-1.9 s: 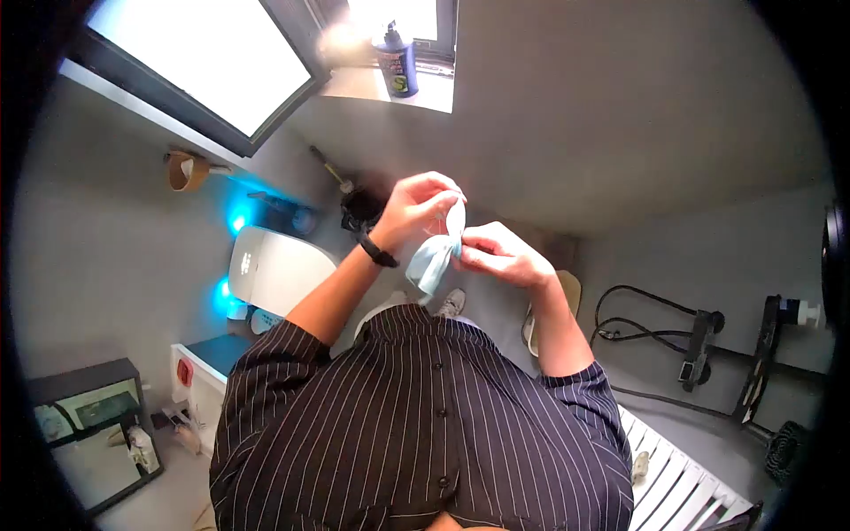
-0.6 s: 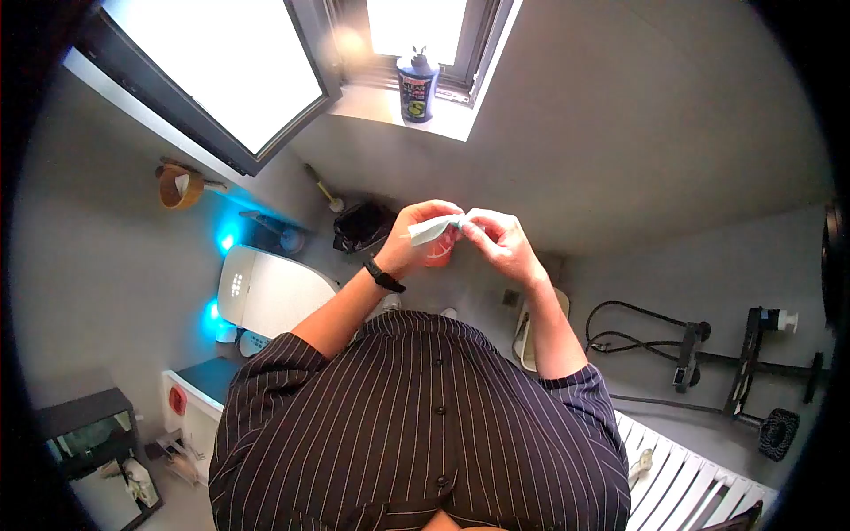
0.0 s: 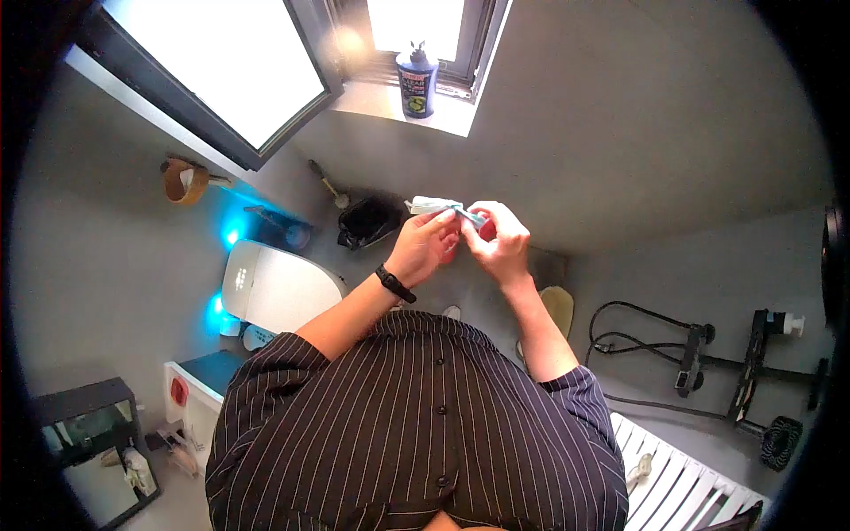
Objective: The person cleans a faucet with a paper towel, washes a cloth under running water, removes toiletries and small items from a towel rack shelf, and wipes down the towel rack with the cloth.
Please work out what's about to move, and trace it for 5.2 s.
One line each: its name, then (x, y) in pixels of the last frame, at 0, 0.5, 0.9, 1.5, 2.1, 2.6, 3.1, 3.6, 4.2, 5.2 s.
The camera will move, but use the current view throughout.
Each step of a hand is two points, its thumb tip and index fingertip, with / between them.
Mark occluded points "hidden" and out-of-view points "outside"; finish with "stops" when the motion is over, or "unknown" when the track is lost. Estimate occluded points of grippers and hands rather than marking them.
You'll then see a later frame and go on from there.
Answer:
light blue face mask: (441, 206) (402, 171) (379, 109) (387, 95) (383, 102) stops
left hand: (445, 214)/(454, 207) (408, 178)/(411, 175) (381, 113)/(379, 113) (386, 95)/(386, 94) (418, 156)/(415, 157) (562, 389)/(563, 385) (573, 499)/(577, 497) (617, 503)/(619, 497) (616, 513)/(619, 510) (625, 521)/(625, 522)
right hand: (469, 220)/(474, 213) (450, 224)/(450, 204) (439, 187)/(439, 173) (419, 154)/(421, 143) (460, 194)/(468, 184) (537, 449)/(549, 447) (549, 518)/(556, 519) outside outside outside

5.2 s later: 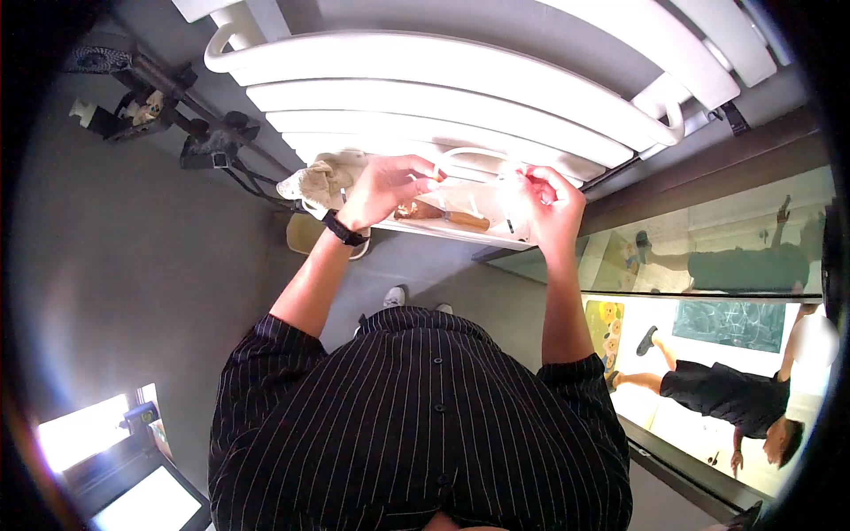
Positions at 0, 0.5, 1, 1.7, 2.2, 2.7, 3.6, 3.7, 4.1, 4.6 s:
white plastic tube loop: (475, 165) (463, 157) (435, 164) (386, 173) (294, 226) (200, 400) (178, 453) (176, 450) (166, 439) (160, 438)
rusty scraper with wooden handle: (442, 215) (442, 215) (442, 215) (438, 210) (403, 216) (235, 368) (162, 425) (157, 423) (151, 410) (152, 398)
left hand: (433, 183)/(439, 178) (425, 177)/(428, 163) (392, 176)/(396, 161) (346, 199)/(347, 186) (281, 285)/(266, 272) (216, 441)/(207, 438) (183, 467)/(183, 468) (182, 465)/(183, 466) (171, 450)/(174, 453) (164, 447)/(166, 444)
right hand: (517, 177)/(522, 174) (508, 179)/(507, 187) (472, 211)/(477, 198) (469, 224)/(468, 208) (438, 247)/(435, 229) (258, 380)/(251, 366) (169, 425)/(164, 419) (163, 423)/(159, 416) (158, 413)/(155, 406) (156, 404)/(156, 397)

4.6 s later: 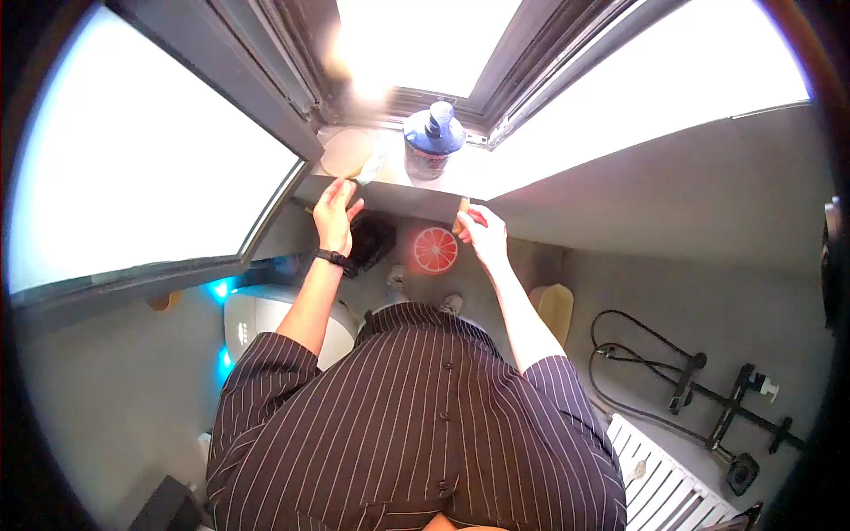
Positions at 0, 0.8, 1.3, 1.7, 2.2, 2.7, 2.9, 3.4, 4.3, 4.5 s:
pale green cleaning cloth: (639, 469) (639, 469) (639, 469) (639, 469) (639, 469) (639, 469) (641, 470) (634, 509) (650, 507) (656, 493)
left hand: (346, 186)/(345, 180) (451, 210)/(447, 206) (441, 216)/(443, 212) (523, 302)/(526, 299) (590, 475)/(592, 473) (637, 480)/(641, 478) (641, 468)/(648, 463) (640, 512)/(643, 508) (644, 498)/(654, 492) (649, 486)/(654, 482)
right hand: (461, 216)/(465, 207) (465, 207)/(453, 207) (493, 223)/(477, 219) (560, 321)/(552, 318) (584, 501)/(580, 495) (586, 515)/(584, 511) (599, 515)/(597, 511) (623, 513)/(627, 515) (650, 522)/(652, 518) (647, 514)/(652, 509)

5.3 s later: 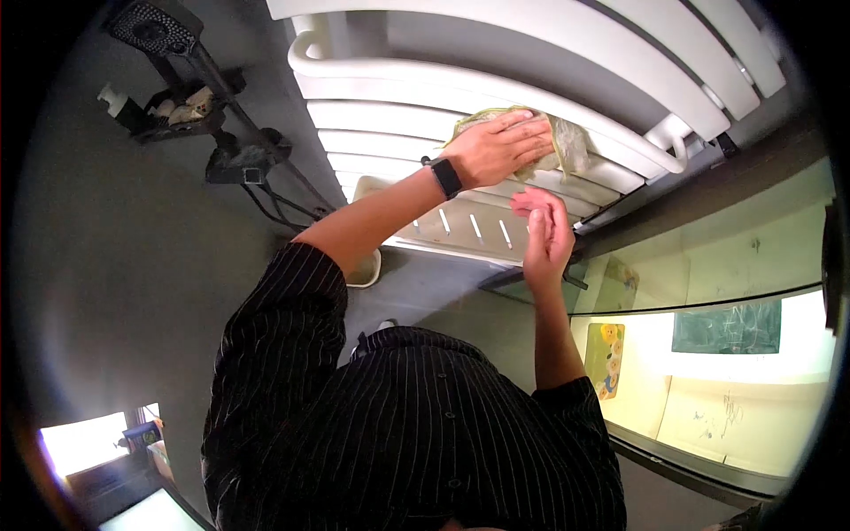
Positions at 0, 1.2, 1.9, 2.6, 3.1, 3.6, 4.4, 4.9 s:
pale green cleaning cloth: (531, 139) (332, 105) (623, 167) (332, 96) (470, 118) (631, 169) (549, 145) (594, 167)
left hand: (514, 158)/(533, 139) (340, 124)/(336, 102) (613, 176)/(637, 167) (348, 116)/(331, 103) (474, 138)/(477, 117) (621, 182)/(639, 171) (561, 164)/(552, 149) (592, 186)/(601, 177)
right hand: (537, 209)/(529, 189) (517, 196)/(508, 180) (596, 236)/(585, 220) (496, 201)/(484, 185) (537, 216)/(522, 203) (632, 257)/(624, 243) (642, 254)/(628, 237) (633, 241)/(614, 224)

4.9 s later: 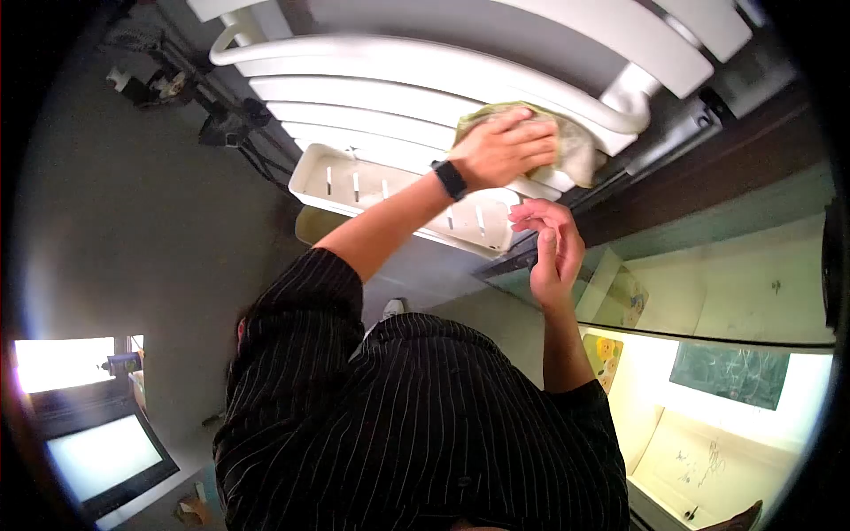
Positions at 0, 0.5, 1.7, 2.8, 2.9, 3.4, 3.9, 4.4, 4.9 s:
pale green cleaning cloth: (538, 139) (291, 93) (501, 134) (295, 96) (278, 94) (276, 93) (492, 129) (553, 154) (556, 155)
left hand: (532, 162)/(546, 152) (305, 117)/(291, 108) (494, 160)/(512, 151) (295, 113)/(299, 99) (275, 109)/(277, 96) (275, 105)/(273, 93) (480, 151)/(509, 141) (547, 170)/(577, 166) (549, 170)/(583, 169)
right hand: (549, 227)/(530, 203) (442, 185)/(428, 169) (555, 243)/(540, 223) (435, 217)/(422, 204) (419, 212)/(408, 200) (410, 218)/(402, 200) (499, 247)/(489, 225) (559, 273)/(541, 247) (519, 256)/(507, 234)

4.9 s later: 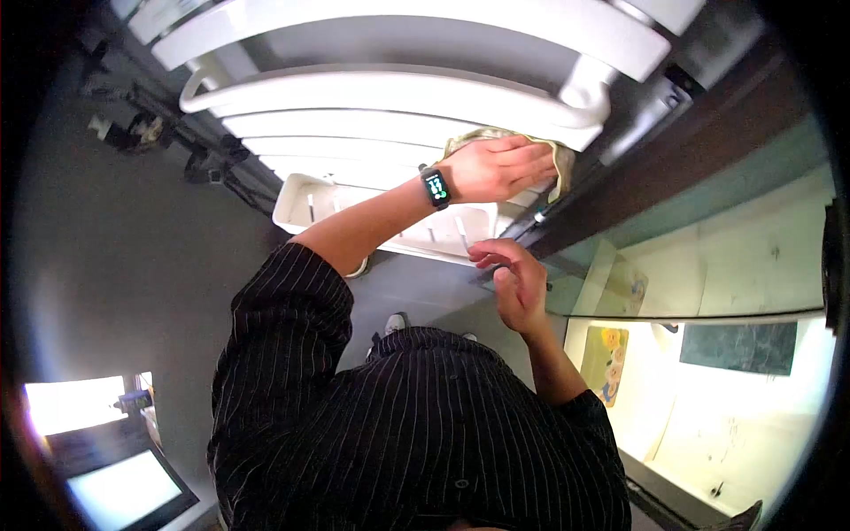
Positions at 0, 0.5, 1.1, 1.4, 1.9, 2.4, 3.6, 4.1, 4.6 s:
pale green cleaning cloth: (525, 159) (264, 136) (471, 133) (583, 147) (289, 116) (230, 117) (239, 106) (490, 107) (330, 83)
left hand: (520, 175)/(553, 170) (263, 151)/(266, 144) (459, 151)/(489, 141) (573, 158)/(613, 147) (310, 126)/(293, 114) (257, 116)/(238, 100) (322, 75)/(310, 69) (624, 133)/(571, 111) (458, 113)/(406, 83)
right hand: (494, 267)/(481, 246) (387, 241)/(377, 226) (445, 266)/(437, 242) (504, 266)/(490, 243) (422, 235)/(409, 219) (363, 242)/(357, 228) (407, 276)/(400, 254) (481, 290)/(465, 267) (418, 264)/(407, 243)

